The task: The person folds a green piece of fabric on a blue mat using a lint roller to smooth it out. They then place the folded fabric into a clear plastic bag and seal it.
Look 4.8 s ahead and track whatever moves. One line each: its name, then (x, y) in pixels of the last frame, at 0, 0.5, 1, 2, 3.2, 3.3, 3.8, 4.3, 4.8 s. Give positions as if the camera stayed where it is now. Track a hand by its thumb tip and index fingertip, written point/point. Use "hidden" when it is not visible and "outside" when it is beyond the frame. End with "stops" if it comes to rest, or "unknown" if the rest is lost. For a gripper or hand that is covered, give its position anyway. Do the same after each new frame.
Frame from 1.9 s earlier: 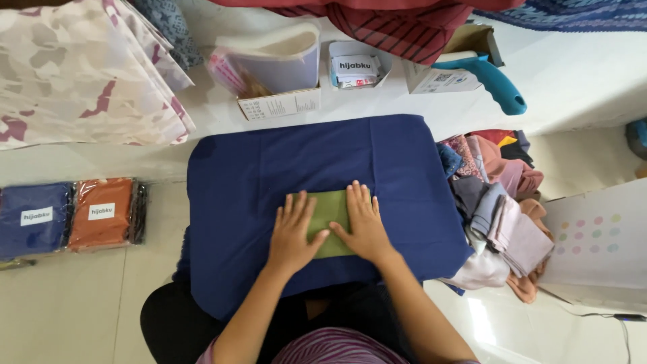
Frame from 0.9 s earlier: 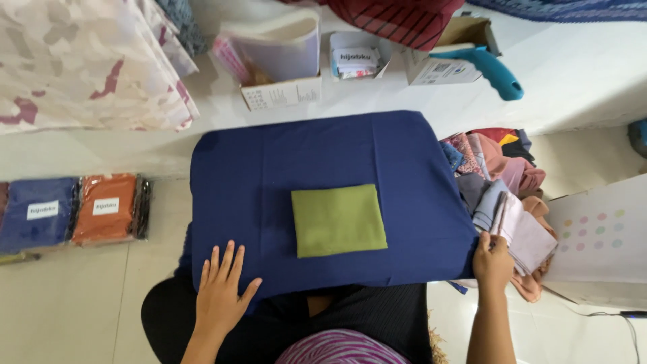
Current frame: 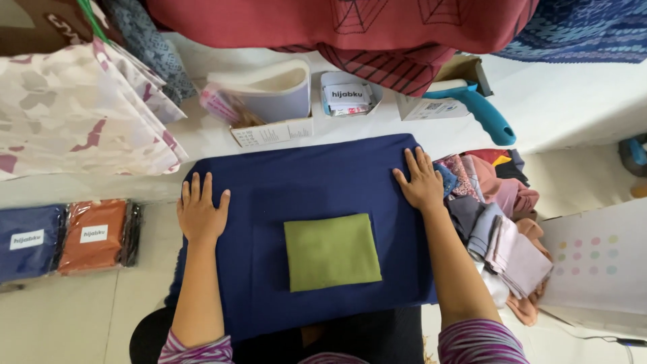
folded green fabric: (332, 252) (332, 252) (330, 255) (333, 227) stops
blue-handled lint roller: (470, 103) (470, 103) (470, 103) (477, 85) (368, 205) (352, 205) (384, 201) (388, 225) (396, 224)
left hand: (227, 192)/(209, 177) (218, 191)/(199, 179) (296, 236)/(284, 228) (331, 243)/(318, 212) (307, 230)/(301, 204) stops
right hand: (395, 170)/(407, 151) (399, 173)/(417, 151) (350, 240)/(355, 217) (490, 81)/(496, 89) (378, 187)/(389, 197) (361, 186)/(373, 199) (402, 182)/(414, 198) (403, 208)/(412, 219) (409, 206)/(421, 225)

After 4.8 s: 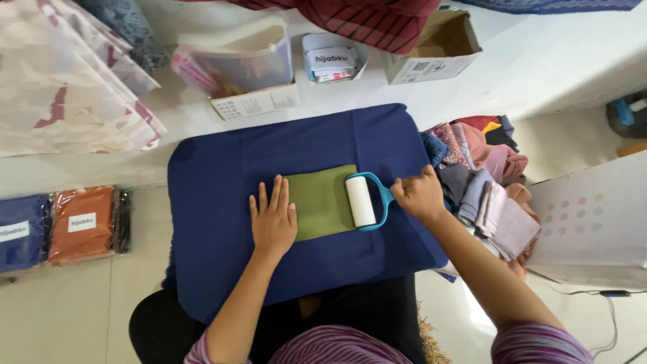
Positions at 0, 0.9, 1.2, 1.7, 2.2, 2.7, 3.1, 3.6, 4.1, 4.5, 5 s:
folded green fabric: (318, 204) (317, 183) (313, 176) (309, 206) stops
blue-handled lint roller: (382, 197) (440, 167) (440, 166) (359, 193) (376, 187) (325, 180) (353, 174) (347, 172) (329, 207) (348, 208) (386, 201)
left hand: (290, 206)/(285, 179) (312, 177)/(308, 162) (307, 202)/(310, 198) (299, 213)/(291, 192) (289, 219)/(283, 193) stops
right hand: (395, 178)/(407, 197) (428, 160)/(429, 186) (429, 158)/(430, 185) (371, 178)/(381, 196) (388, 168)/(402, 187) (322, 167)/(340, 172) (362, 156)/(375, 171) (359, 155)/(370, 169) (335, 190)/(349, 201) (360, 189)/(374, 203) (401, 184)/(412, 199)

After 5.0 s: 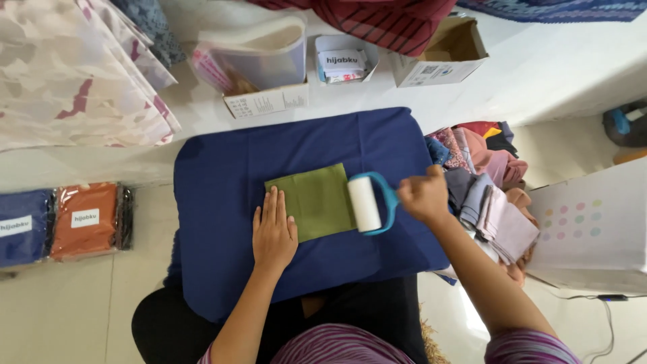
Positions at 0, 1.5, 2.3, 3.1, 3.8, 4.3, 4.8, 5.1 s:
folded green fabric: (311, 203) (339, 159) (391, 168) stops
blue-handled lint roller: (387, 199) (458, 58) stops
clear plastic bag: hidden hidden hidden (235, 114) (237, 185) (252, 193) (260, 192) (264, 193)
left hand: (288, 217)/(280, 191) (339, 140)/(339, 141) (288, 57)/(269, 13) (167, 139)/(167, 142) (242, 205)/(247, 213) (250, 220)/(237, 210) (266, 223)/(249, 212) (267, 223)/(253, 214)
right hand: (402, 183)/(412, 198) (387, 173)/(360, 177) (407, 172)/(409, 153) (409, 162)/(419, 144) (298, 187)/(282, 175) (294, 210)/(296, 181) (308, 205)/(311, 186) (311, 200)/(315, 187)

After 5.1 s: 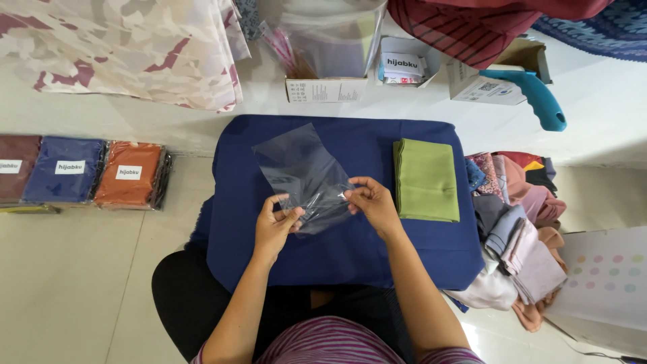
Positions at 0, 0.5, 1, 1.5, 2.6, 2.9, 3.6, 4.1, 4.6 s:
folded green fabric: (426, 180) (426, 180) (420, 179) (424, 174) (413, 205) (415, 204) (429, 201) (426, 203) (420, 202)
left hand: (301, 209)/(287, 198) (296, 206)/(282, 195) (291, 202)/(263, 179) (432, 190)/(427, 160) (398, 196)/(387, 200) (398, 193)/(383, 197) (393, 199)/(407, 190) (409, 182)/(391, 183) (412, 178)/(394, 177)
right hand: (346, 195)/(351, 183) (351, 211)/(360, 181) (438, 186)/(458, 181) (437, 183)/(442, 179) (445, 211)/(449, 183) (410, 248)/(411, 209) (460, 238)/(435, 211) (444, 219)/(440, 196) (425, 194)/(433, 192)

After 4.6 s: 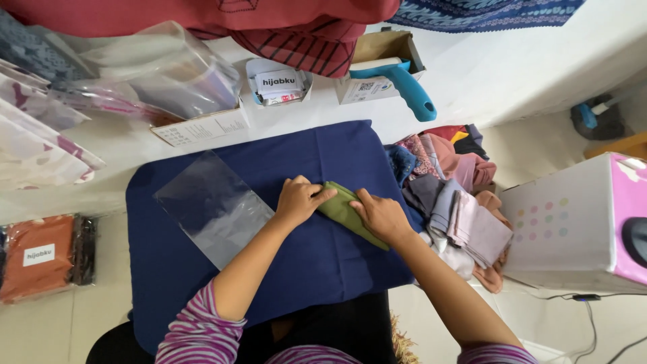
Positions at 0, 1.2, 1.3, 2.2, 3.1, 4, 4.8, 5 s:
folded green fabric: (352, 213) (351, 221) (349, 222) (289, 244) (288, 269) (271, 238) (257, 252) (268, 246)
clear plastic bag: (215, 210) (215, 210) (215, 210) (206, 214) (220, 218) (202, 216) (219, 209) (221, 209)
left hand: (335, 193)/(322, 194) (324, 190)/(322, 187) (298, 200)/(297, 199) (233, 250)/(236, 253) (236, 245)/(238, 243) (225, 241)/(232, 235) (228, 259)/(204, 250) (241, 259)/(214, 248)
right hand: (352, 205)/(362, 200) (355, 212)/(342, 199) (355, 212)/(340, 200) (296, 234)/(275, 224) (287, 250)/(269, 247) (271, 242)/(252, 233) (263, 274)/(245, 259) (260, 274)/(245, 256)

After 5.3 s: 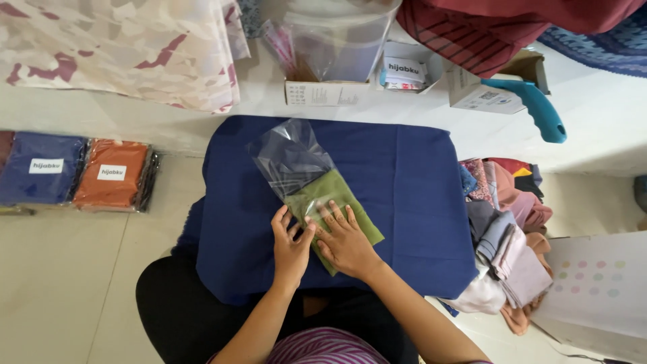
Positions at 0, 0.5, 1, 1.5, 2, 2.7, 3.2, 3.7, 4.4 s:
folded green fabric: (334, 219) (338, 221) (338, 217) (339, 216) (336, 219) (326, 211) (324, 205) (317, 201) (316, 189)
clear plastic bag: (300, 173) (304, 174) (304, 170) (303, 170) (304, 166) (303, 174) (310, 187) (311, 195) (323, 201)
left hand: (314, 226)/(285, 207) (309, 225)/(287, 210) (309, 228)/(290, 211) (309, 228)/(293, 212) (280, 176)/(311, 176) (296, 191)/(318, 178) (296, 196)/(319, 182) (265, 213)/(289, 198) (307, 202)/(335, 185)
right hand: (318, 242)/(307, 220) (316, 225)/(314, 202) (315, 234)/(299, 204) (314, 244)/(307, 205) (325, 226)/(318, 194) (306, 216)/(293, 191) (305, 209)/(294, 185) (306, 222)/(295, 196) (304, 211)/(293, 183)

